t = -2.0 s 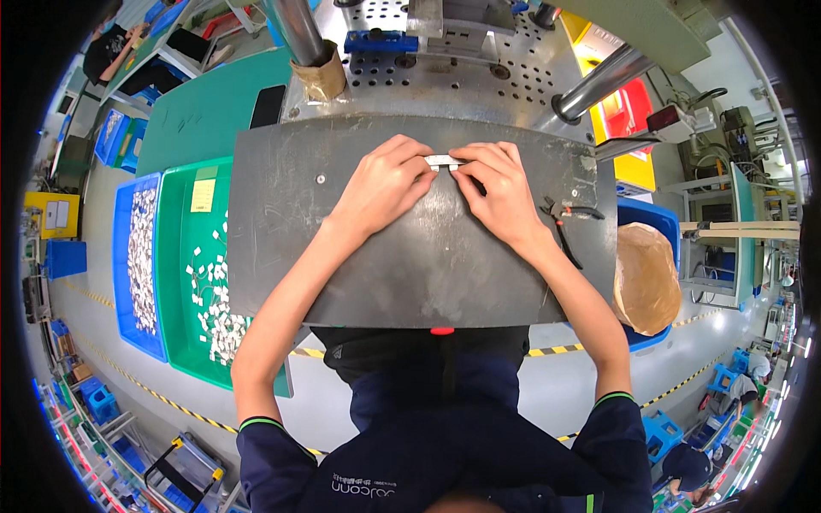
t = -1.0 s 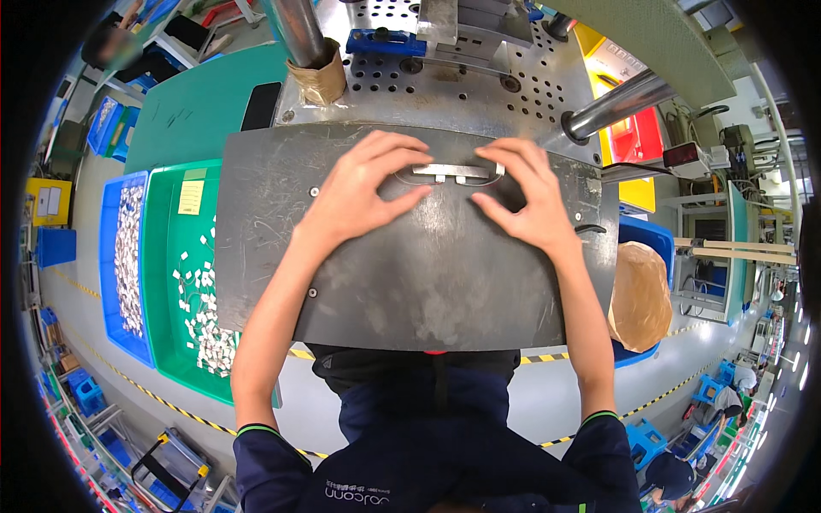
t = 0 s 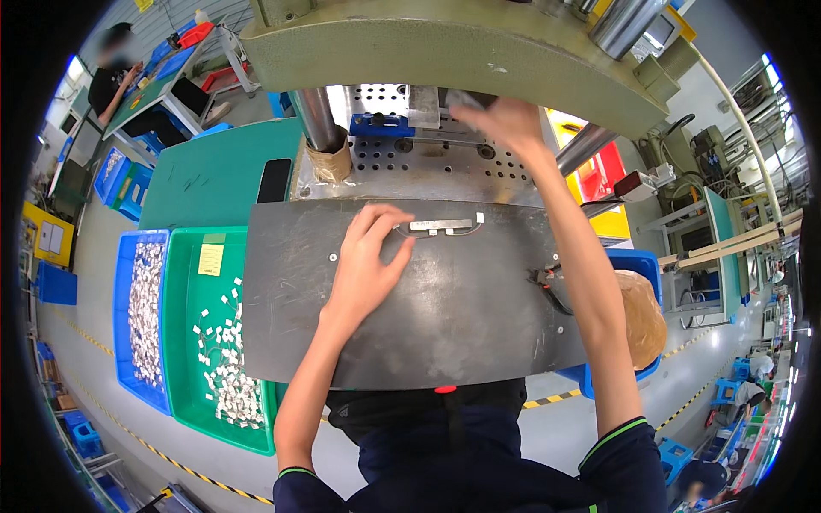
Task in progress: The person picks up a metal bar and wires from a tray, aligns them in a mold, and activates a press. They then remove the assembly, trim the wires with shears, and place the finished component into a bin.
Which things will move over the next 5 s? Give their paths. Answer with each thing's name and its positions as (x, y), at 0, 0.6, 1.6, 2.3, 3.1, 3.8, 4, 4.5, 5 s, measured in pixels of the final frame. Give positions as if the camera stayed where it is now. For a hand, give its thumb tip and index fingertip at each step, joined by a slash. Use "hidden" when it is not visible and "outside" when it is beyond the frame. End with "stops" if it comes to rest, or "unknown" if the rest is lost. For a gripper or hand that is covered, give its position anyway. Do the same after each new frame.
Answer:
flat metal bar: (441, 224) (441, 224) (441, 224) (432, 226) (430, 259) stops
flat metal bar: hidden hidden (432, 252) (435, 315) stops
square steel mold top block: hidden (448, 299) (520, 220) stops
short wire with white connectors: (468, 232) (468, 232) (468, 232) (447, 233) hidden hidden hidden hidden hidden
short wire with white connectors: hidden hidden (415, 268) (408, 326) stops
short wire with white connectors: hidden hidden (460, 263) (464, 321) stops
left hand: (406, 241)/(407, 218) (414, 316)/(423, 278) (396, 272)/(410, 249) (405, 238)/(410, 227) (407, 272)/(415, 253) (407, 266)/(418, 248) (419, 270)/(421, 256) (414, 266)/(410, 251) (511, 243)/(519, 204)
right hand: (455, 103)/(472, 87) (449, 321)/(445, 273) (468, 258)/(455, 240) (460, 231)/(451, 219) (456, 272)/(445, 256) (451, 266)/(439, 247) (439, 266)/(436, 254) (439, 273)/(432, 244) (538, 298)/(550, 283)

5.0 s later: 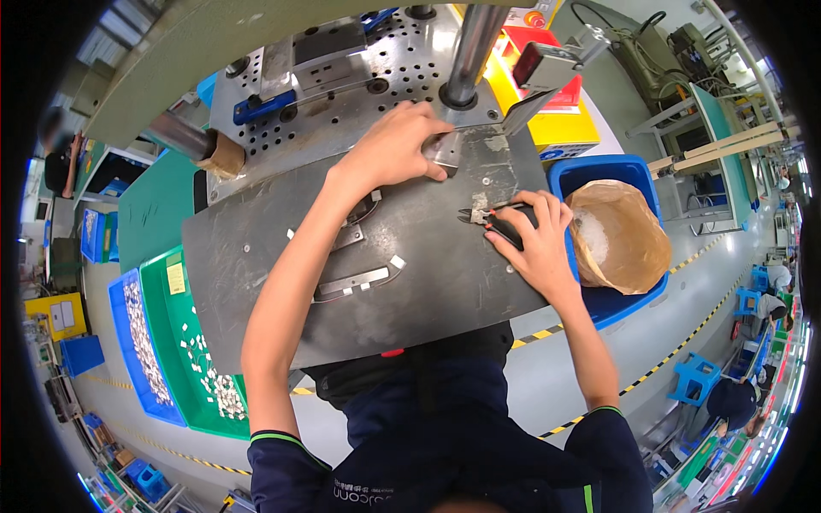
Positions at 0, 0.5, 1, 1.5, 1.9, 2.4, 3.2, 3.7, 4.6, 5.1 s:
square steel mold top block: (443, 150) (420, 216) (432, 275) (383, 336) (369, 327) (369, 327) (369, 327) (369, 327) (381, 329) (349, 225)
black and orange cutting shears: (500, 221) (465, 248) (495, 276) (622, 234) (438, 198) (439, 179) stops
left hand: (442, 174)/(446, 127) (427, 226)/(409, 180) (465, 289)/(408, 252) (394, 357)/(386, 317) (330, 252)/(324, 230) (352, 251)/(358, 233) (324, 242)/(330, 213) (326, 236)/(330, 208) (382, 361)/(370, 325) (349, 259)/(327, 203)
right hand: (494, 232)/(503, 212) (467, 247)/(465, 290) (492, 270)/(494, 271) (626, 224)/(617, 234) (437, 195)/(425, 181) (387, 232)/(377, 223) (377, 252)/(350, 240) (377, 223)/(355, 210) (409, 353)/(378, 328) (379, 250)/(346, 219)

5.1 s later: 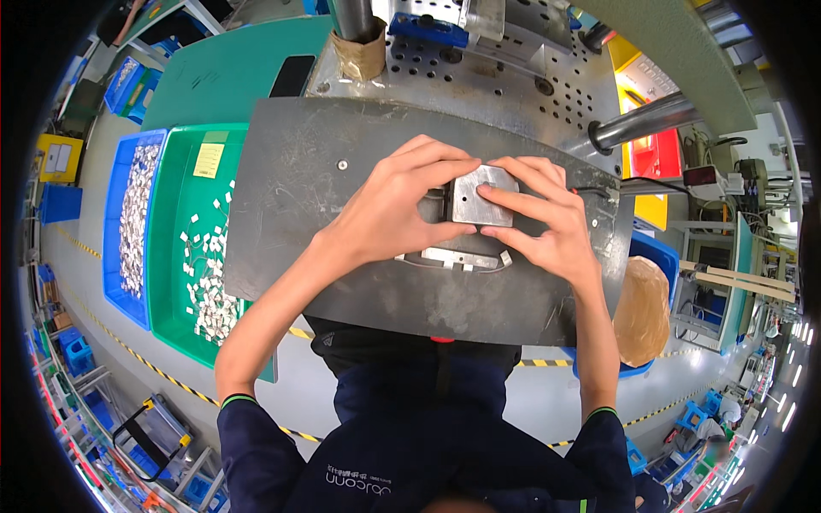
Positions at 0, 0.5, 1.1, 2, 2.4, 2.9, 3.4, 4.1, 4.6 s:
square steel mold top block: (482, 198) (477, 189) (537, 43) hidden hidden hidden hidden hidden hidden
left hand: (461, 230)/(477, 166) (454, 215)/(469, 157) (537, 47)/(530, 12) (464, 182)/(472, 178) (465, 183)/(473, 178) (361, 383)/(352, 375) (329, 321)/(329, 316) (323, 303)/(322, 310) (320, 298)/(319, 306)
right hand: (491, 235)/(482, 191) (476, 216)/(490, 153) (548, 53)/(562, 23) (532, 19)/(539, 10) (525, 17)/(530, 11) (516, 382)/(515, 381) (537, 347)/(527, 356) (523, 329)/(517, 340) (522, 323)/(515, 338)

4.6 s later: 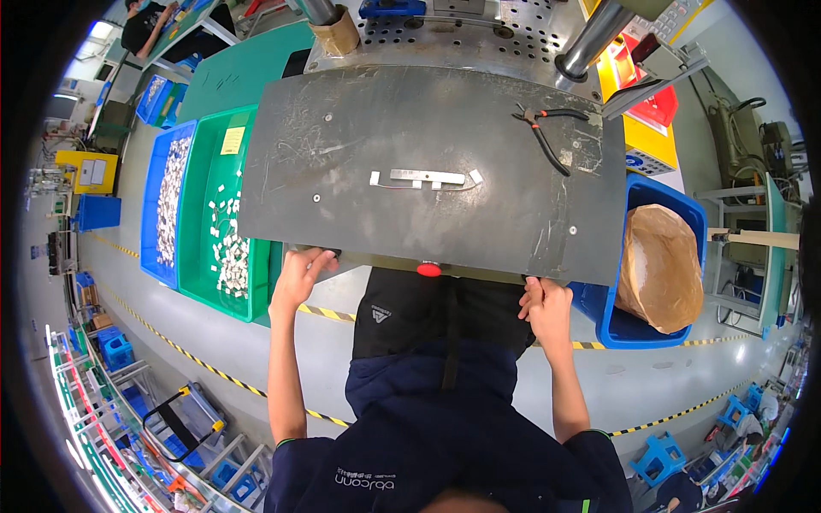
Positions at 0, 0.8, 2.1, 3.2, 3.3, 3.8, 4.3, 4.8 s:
short wire with white connectors: (391, 187) (391, 187) (402, 208) (323, 232) hidden hidden hidden hidden
short wire with white connectors: (460, 189) (460, 189) (483, 214) hidden hidden hidden hidden hidden
short wire with white connectors: hidden hidden hidden hidden hidden hidden (255, 168) (222, 188)
left hand: (329, 254)/(331, 265) (390, 264)/(380, 265) (400, 198)/(397, 190) (348, 249)/(313, 215) (242, 233)/(211, 213) (240, 200)/(238, 200) (254, 178)/(252, 176) (220, 192)/(222, 189)
right hand: (529, 278)/(525, 295) (473, 285)/(483, 283) (493, 203)/(487, 195) (428, 235)/(428, 220) (455, 203)/(453, 179) (477, 184)/(471, 165) (470, 182)/(464, 165) (478, 182)/(472, 166)

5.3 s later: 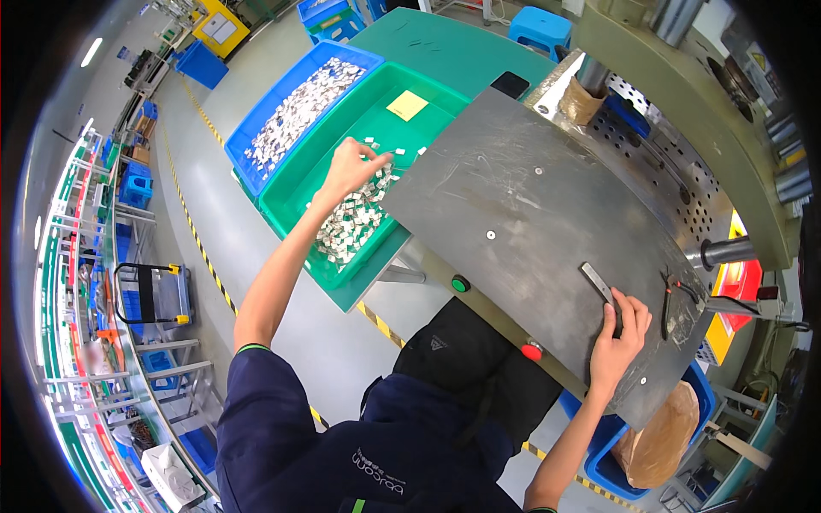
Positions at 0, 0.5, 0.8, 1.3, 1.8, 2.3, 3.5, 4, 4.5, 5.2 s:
short wire with white connectors: hidden hidden (357, 157) (538, 266) (594, 302) (569, 324) (566, 331) (567, 316) (572, 310) (579, 301)
short wire with white connectors: hidden hidden hidden (499, 242) (581, 251) (587, 253) (587, 253) (587, 253) (587, 253) (652, 283)
left hand: (385, 161)/(377, 160) (401, 173)/(392, 172) (371, 156)/(366, 151) (520, 278)/(530, 262) (560, 282)/(570, 268) (562, 326)/(565, 323) (566, 325)/(568, 318) (574, 296)/(583, 289) unknown
right hand: (610, 307)/(614, 293) (612, 308)/(617, 293) (609, 303)/(614, 289) (554, 295)/(554, 280) (595, 308)/(596, 303) (566, 336)/(572, 334) (572, 333)/(578, 319) (589, 305)/(596, 308) (600, 295)/(604, 306) (634, 300)/(639, 290)

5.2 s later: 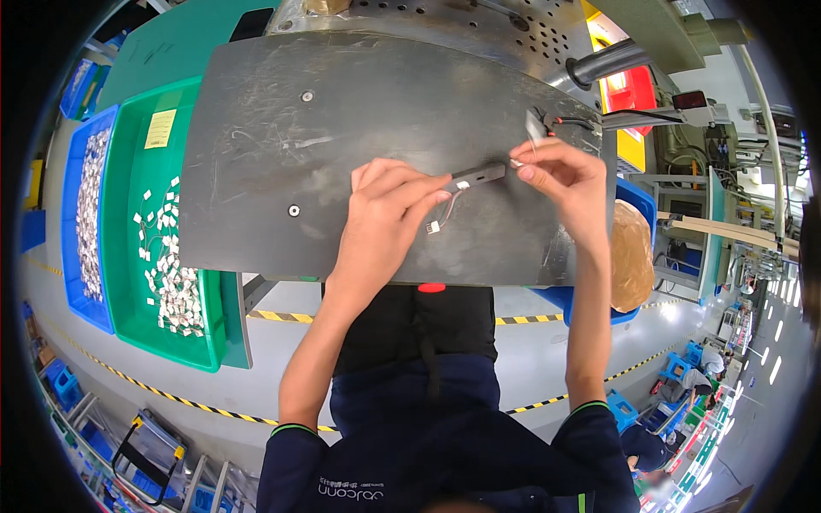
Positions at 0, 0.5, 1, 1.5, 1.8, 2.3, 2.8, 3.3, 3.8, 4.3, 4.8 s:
flat metal bar: (467, 176) (462, 177) (462, 189) (458, 187) (464, 118) (465, 111) (467, 107) (465, 97) (473, 94) stops
steel mold base plate: hidden hidden hidden hidden hidden hidden hidden hidden hidden (451, 152) (451, 203)
square steel mold top block: hidden hidden hidden hidden hidden hidden hidden hidden outside (482, 169) (506, 203)
short wire with white connectors: (449, 208) (445, 207) (454, 203) (455, 199) (456, 126) (438, 113) (441, 115) (451, 109) (443, 105) (434, 101) (434, 101)
short wire with white connectors: (530, 144) (505, 190) (481, 206) (478, 196) (483, 129) (502, 127) (496, 122) (485, 107) (505, 116) stops
left hand: (443, 199)/(443, 180) (439, 198)/(439, 178) (438, 204)/(437, 189) (446, 206)/(446, 198) (442, 130)/(444, 119) (410, 119)/(408, 111) (434, 127)/(436, 117) (445, 117)/(445, 109) (447, 111)/(445, 89) (431, 202)/(446, 148) (426, 230)/(433, 183)
right hand: (518, 169)/(517, 155) (478, 185)/(479, 174) (472, 231)/(491, 197) (475, 202)/(479, 197) (478, 137)/(487, 133) (504, 138)/(512, 131) (490, 138)/(499, 128) (475, 122)/(486, 108) outside (467, 199)/(486, 137) (489, 232)/(519, 171)

